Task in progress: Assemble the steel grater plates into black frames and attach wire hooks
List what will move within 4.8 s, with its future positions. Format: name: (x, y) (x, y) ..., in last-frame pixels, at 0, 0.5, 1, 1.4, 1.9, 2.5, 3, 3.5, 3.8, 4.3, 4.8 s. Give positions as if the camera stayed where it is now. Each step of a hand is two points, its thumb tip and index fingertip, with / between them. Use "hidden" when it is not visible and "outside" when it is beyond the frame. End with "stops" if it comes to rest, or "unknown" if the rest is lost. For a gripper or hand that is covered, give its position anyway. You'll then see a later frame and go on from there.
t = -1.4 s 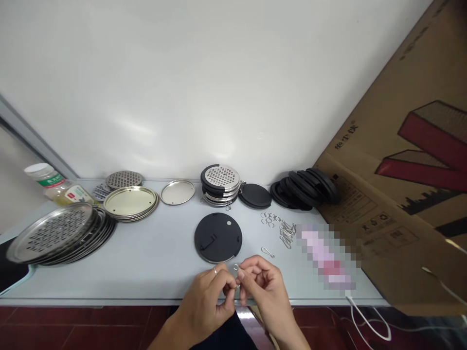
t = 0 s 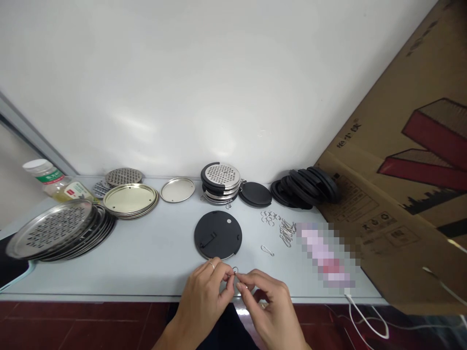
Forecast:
small metal wire hook: (235, 272) (237, 276) (236, 275) (240, 281) (239, 283) (239, 288) (228, 279) (194, 246) stops
round black frame with back clip: (217, 235) (217, 235) (217, 235) (217, 235) (217, 235) (217, 235) (217, 235) (217, 236) (218, 250) (213, 254) (209, 253)
left hand: (226, 276)/(231, 281) (230, 278)/(237, 285) (233, 274)/(239, 278) (235, 278)/(232, 296) (234, 285)/(238, 296) (237, 292)/(234, 304) (223, 281)/(226, 286) (192, 251)/(195, 244) (192, 251)/(194, 242) (189, 256)/(193, 243) (189, 251)/(192, 238)
right hand: (239, 283)/(231, 283) (240, 280)/(235, 278) (239, 283)/(230, 281) (250, 278)/(244, 279) (247, 275)/(246, 280) (240, 278)/(239, 283) (232, 273)/(229, 271) (225, 262)/(229, 238) (221, 276)/(221, 260) (211, 284)/(213, 233) (201, 294)/(207, 232)

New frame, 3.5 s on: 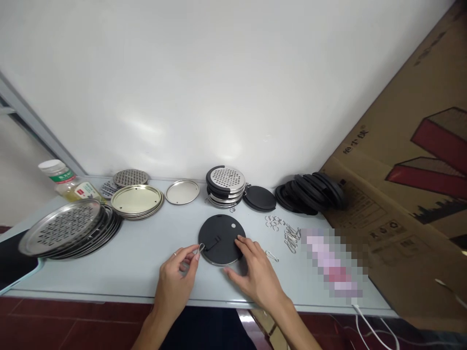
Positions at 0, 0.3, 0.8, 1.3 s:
round black frame with back clip: (222, 239) (222, 254) (218, 258) (214, 257)
right hand: (230, 266)/(233, 242) (226, 280)/(226, 264) (216, 288)/(218, 236) (206, 298)/(212, 235)

